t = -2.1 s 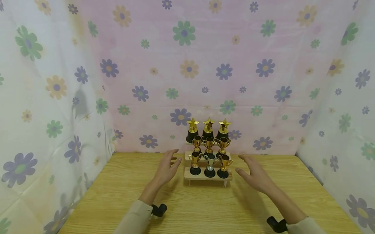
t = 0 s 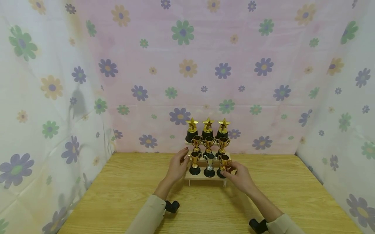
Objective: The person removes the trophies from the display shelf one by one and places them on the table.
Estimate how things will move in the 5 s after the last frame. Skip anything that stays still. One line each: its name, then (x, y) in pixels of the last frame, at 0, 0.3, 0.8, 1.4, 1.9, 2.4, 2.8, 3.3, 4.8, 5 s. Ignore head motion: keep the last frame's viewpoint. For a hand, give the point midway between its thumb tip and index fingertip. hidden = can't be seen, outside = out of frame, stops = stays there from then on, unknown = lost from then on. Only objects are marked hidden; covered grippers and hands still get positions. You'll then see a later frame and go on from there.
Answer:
small gold cup trophy with black base: (223, 166) (223, 166) (223, 166) (224, 166) (225, 166) (227, 166) (229, 165) (232, 165) (247, 163) (249, 162)
right hand: (218, 170) (218, 170) (218, 170) (218, 170) (219, 170) (221, 170) (223, 169) (226, 169) (241, 166) (243, 165)

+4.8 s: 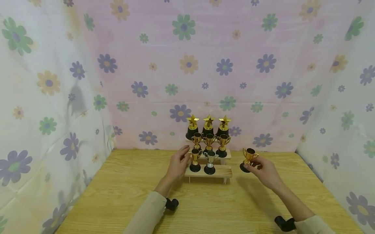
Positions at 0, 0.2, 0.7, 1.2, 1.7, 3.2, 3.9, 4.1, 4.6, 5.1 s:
small gold cup trophy with black base: (248, 161) (250, 160) (256, 162) (259, 163) (261, 163) (265, 166) stops
right hand: (242, 164) (244, 163) (249, 164) (252, 165) (254, 166) (258, 168) (258, 169) (260, 171) (264, 174) (263, 176)

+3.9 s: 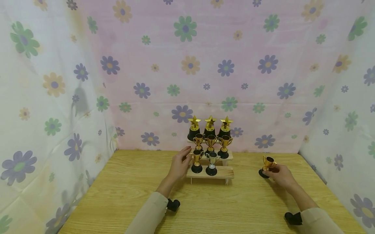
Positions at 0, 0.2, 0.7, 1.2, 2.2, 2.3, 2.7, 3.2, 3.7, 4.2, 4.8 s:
right hand: (261, 171) (262, 172) (267, 175) (265, 177) (250, 174) (247, 173) (240, 172) (231, 170) (224, 168) (218, 167) (212, 167)

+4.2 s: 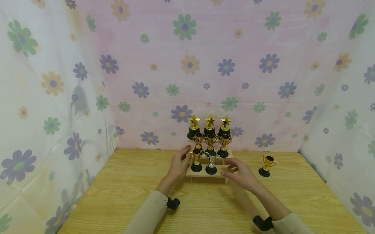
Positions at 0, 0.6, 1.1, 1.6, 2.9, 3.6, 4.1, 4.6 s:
right hand: (218, 166) (212, 166) (209, 167) (206, 168) (206, 168) (207, 168) (209, 168) (211, 169)

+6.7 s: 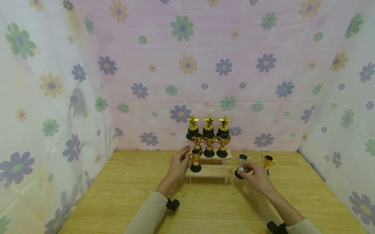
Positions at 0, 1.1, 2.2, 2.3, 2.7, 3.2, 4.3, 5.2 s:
small silver cup trophy with black base: (241, 166) (248, 166) stops
right hand: (235, 170) (242, 170) (244, 171) (244, 171) (244, 172) (247, 173) (244, 177) (214, 167)

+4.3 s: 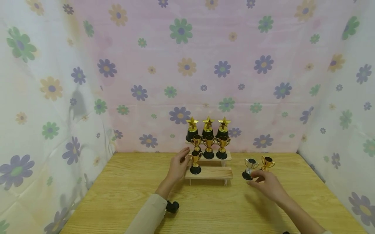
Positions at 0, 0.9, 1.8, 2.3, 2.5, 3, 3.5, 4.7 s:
right hand: (244, 178) (213, 169) (202, 167) (196, 166) (194, 166) (191, 166) stops

